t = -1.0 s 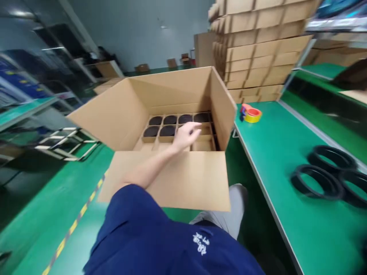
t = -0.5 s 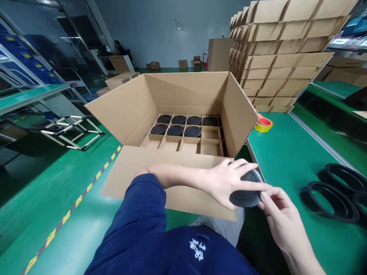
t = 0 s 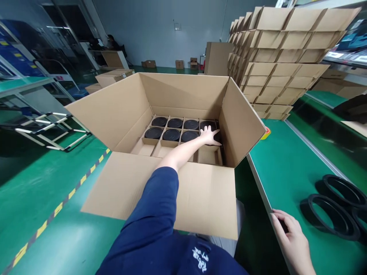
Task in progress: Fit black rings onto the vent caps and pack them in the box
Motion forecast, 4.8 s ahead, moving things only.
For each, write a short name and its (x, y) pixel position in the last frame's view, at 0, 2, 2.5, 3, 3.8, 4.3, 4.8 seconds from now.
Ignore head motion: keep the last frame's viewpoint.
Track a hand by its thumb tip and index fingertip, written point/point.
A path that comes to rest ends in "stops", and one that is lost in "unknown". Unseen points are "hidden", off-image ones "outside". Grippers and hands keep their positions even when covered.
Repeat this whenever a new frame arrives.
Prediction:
black vent cap with ring: (209, 137) hidden hidden hidden hidden (222, 142) (222, 142)
right hand: (271, 219)/(271, 218) (270, 203)/(273, 207) unknown

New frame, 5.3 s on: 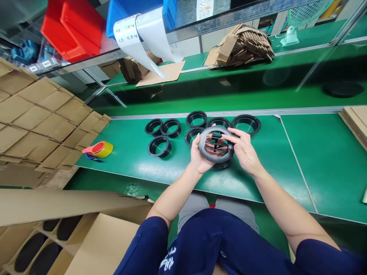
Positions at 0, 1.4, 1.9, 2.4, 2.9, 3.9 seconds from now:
black round vent cap: (216, 144) (243, 123) (241, 123) (250, 125) stops
black round vent cap: (342, 89) (342, 89) (342, 89) (324, 90) (228, 110) (210, 135)
left hand: (200, 132)/(215, 127) (188, 127)/(191, 119) (190, 125)/(190, 120) (191, 123)/(191, 122) (215, 126)/(204, 111) (190, 123)/(209, 119)
right hand: (235, 145)/(222, 137) (237, 132)/(246, 115) (233, 121)/(239, 111) (326, 79)/(324, 83) (234, 112)/(235, 112) (219, 125)/(211, 125)

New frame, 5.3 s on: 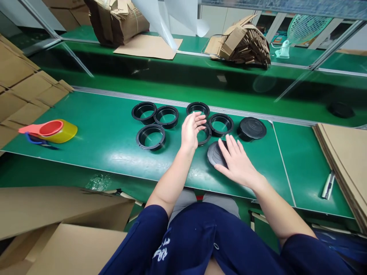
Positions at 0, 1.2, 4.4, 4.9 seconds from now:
black round vent cap: (252, 127) hidden outside hidden
black round vent cap: (220, 154) hidden outside hidden
black plastic ring: (251, 133) hidden outside hidden

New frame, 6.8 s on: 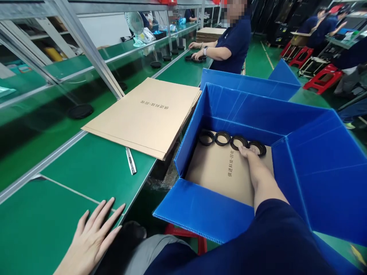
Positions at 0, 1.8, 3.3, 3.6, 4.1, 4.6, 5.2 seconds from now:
black round vent cap: (80, 112) (80, 112) (69, 125) (64, 127) (57, 132) outside hidden
bunch of black rings: (232, 142) hidden outside stops
left hand: (115, 230)/(122, 206) (125, 243)/(125, 228) unknown

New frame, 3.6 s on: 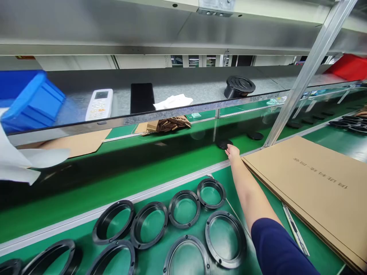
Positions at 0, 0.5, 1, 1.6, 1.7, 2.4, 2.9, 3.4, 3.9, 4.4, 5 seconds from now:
black round vent cap: (224, 144) (221, 145) (195, 146) outside outside (164, 271) outside outside outside outside outside
right hand: (227, 143)/(227, 144) (223, 143)/(224, 144) (202, 159)/(201, 153) unknown

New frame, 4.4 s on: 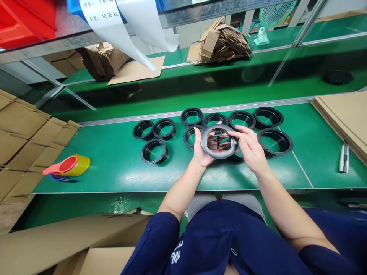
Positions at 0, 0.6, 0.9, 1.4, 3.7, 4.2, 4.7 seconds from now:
black round vent cap: (219, 141) (219, 142) (218, 141) (262, 132) outside hidden hidden
black plastic ring: (275, 141) (275, 141) (275, 141) hidden outside hidden hidden
left hand: (196, 127)/(221, 122) (196, 128)/(221, 122) (196, 128)/(218, 122) (213, 133)/(229, 125) outside unknown
right hand: (241, 139)/(229, 134) (242, 142)/(231, 130) (227, 153)/(222, 139) (245, 146)/(261, 121) unknown

